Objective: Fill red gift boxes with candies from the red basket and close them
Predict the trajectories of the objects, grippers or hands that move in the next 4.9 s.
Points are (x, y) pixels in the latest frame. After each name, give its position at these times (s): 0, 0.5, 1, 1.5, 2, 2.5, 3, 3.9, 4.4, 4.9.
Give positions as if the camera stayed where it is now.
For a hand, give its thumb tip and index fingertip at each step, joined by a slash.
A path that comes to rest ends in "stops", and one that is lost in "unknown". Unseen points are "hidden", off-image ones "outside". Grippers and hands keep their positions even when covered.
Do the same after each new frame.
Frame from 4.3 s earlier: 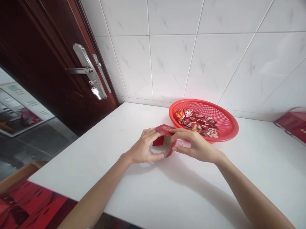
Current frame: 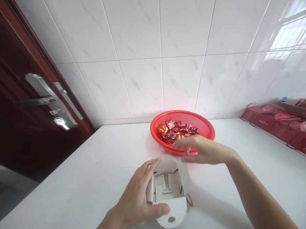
left hand: (169, 209)/(159, 159) (167, 205)/(160, 160) (169, 207)/(162, 162) (168, 205)/(164, 167) (154, 162)/(158, 160) (168, 134)/(165, 133) (171, 136)/(169, 133) (174, 117)/(173, 113) (173, 116)/(171, 117) (174, 117)/(172, 114)
right hand: (183, 160)/(173, 154) (186, 146)/(180, 137) unknown

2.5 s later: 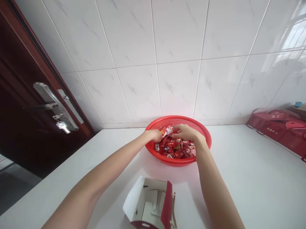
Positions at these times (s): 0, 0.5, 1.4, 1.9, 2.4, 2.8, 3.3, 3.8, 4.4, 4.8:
left hand: (163, 141)/(161, 140) (166, 143)/(165, 139) (169, 124)/(169, 120) (166, 123)/(166, 124) (167, 124)/(166, 121) (168, 124)/(167, 122) (168, 125)/(168, 123) (167, 131)/(167, 132) (164, 137)/(164, 128) (165, 134)/(163, 124)
right hand: (173, 136)/(171, 133) (173, 136)/(171, 132) (167, 133)/(167, 127) (174, 132)/(172, 129) (173, 129)/(175, 124) (170, 134)/(168, 127) (169, 134)/(176, 132) (169, 133)/(176, 131) stops

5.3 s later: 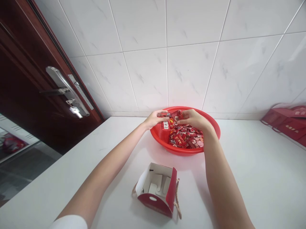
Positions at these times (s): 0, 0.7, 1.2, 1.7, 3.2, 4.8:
handful of red wrapped candies: (177, 117) (178, 117) (177, 117) (179, 116) (179, 113) (184, 108)
left hand: (172, 120)/(168, 113) (167, 142)/(167, 137) (171, 141)/(166, 139) (170, 141)/(170, 135) (177, 116)/(178, 120) (175, 138)/(182, 133)
right hand: (176, 123)/(181, 121) (176, 124)/(185, 120) (176, 124)/(185, 121) (177, 123)/(184, 121) (176, 119)/(176, 116) (182, 111)/(183, 109)

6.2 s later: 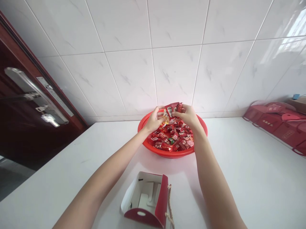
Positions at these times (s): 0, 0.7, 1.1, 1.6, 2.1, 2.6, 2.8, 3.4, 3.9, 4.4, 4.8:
handful of red wrapped candies: (174, 110) (157, 130) (147, 168) (147, 171) (150, 162) (145, 171) (149, 174) (157, 185) (144, 165) (146, 187) (143, 177)
yellow snack packet: (164, 119) (142, 149) (130, 179) (137, 203) (137, 203) (137, 203) (137, 203) (137, 203) (137, 203) hidden hidden
left hand: (167, 118)/(166, 107) (151, 142)/(156, 139) (146, 185)/(137, 190) (150, 189)/(147, 194) (147, 179)/(145, 184) (135, 183)/(123, 198) (126, 182)/(113, 196) (141, 175)/(137, 187) (141, 173)/(145, 180) (134, 186)/(128, 197) (138, 192)/(134, 191)
right hand: (172, 113)/(172, 110) (162, 137)/(169, 134) (159, 168)/(171, 168) (162, 168)/(171, 174) (159, 160)/(168, 163) (157, 165)/(161, 172) (164, 166)/(161, 178) (169, 175)/(166, 192) (155, 160)/(160, 167) (159, 189)/(159, 195) (151, 179)/(156, 184)

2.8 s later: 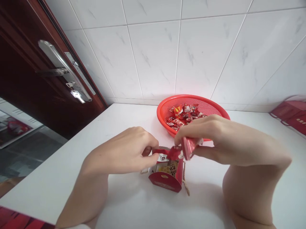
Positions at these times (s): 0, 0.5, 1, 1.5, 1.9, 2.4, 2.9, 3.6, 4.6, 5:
red gift box with rope handles: (167, 173) (167, 173) (167, 173) (167, 173) (169, 171) (170, 171) (168, 176) (165, 176) (166, 169) (170, 166)
handful of red wrapped candies: (184, 149) (190, 159) (178, 140) (177, 160) (179, 150) (170, 150) (164, 164) (163, 167) (165, 162) (165, 162)
left hand: (153, 154)/(143, 163) (165, 151)/(163, 160) (169, 148)/(172, 155) (159, 158)/(155, 167) (163, 164)/(159, 162) (163, 179)/(160, 163) (159, 192)/(157, 169) (155, 187)/(160, 158) (160, 164)/(157, 155) (164, 175)/(168, 153)
right hand: (191, 146)/(190, 155) (196, 154)/(193, 167) (183, 139)/(191, 145) (183, 164)/(185, 169) (179, 154)/(185, 159) (167, 159)/(179, 158) (165, 173)/(158, 173) (167, 174)/(171, 174) (185, 160)/(179, 157) (185, 157)/(174, 156)

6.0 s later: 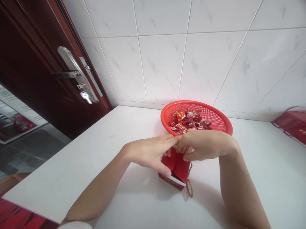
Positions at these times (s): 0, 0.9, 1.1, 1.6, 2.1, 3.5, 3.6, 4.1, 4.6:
red gift box with rope handles: (175, 169) (174, 168) (174, 168) (174, 168) (174, 168) (162, 126) (161, 124) (162, 124) (163, 122)
left hand: (172, 178)/(184, 152) (169, 164)/(168, 152) (168, 164)/(168, 155) (168, 164)/(169, 156) (167, 165)/(170, 156) (161, 119)/(157, 103) (160, 113)/(155, 101) (159, 106)/(154, 101) (148, 97)/(153, 98)
right hand: (189, 157)/(190, 164) (188, 152)/(185, 161) (187, 154)/(186, 162) (187, 154)/(186, 160) (187, 153)/(184, 160) (177, 132)/(172, 107) (174, 131)/(171, 103) (171, 130)/(167, 103) (173, 128)/(172, 100)

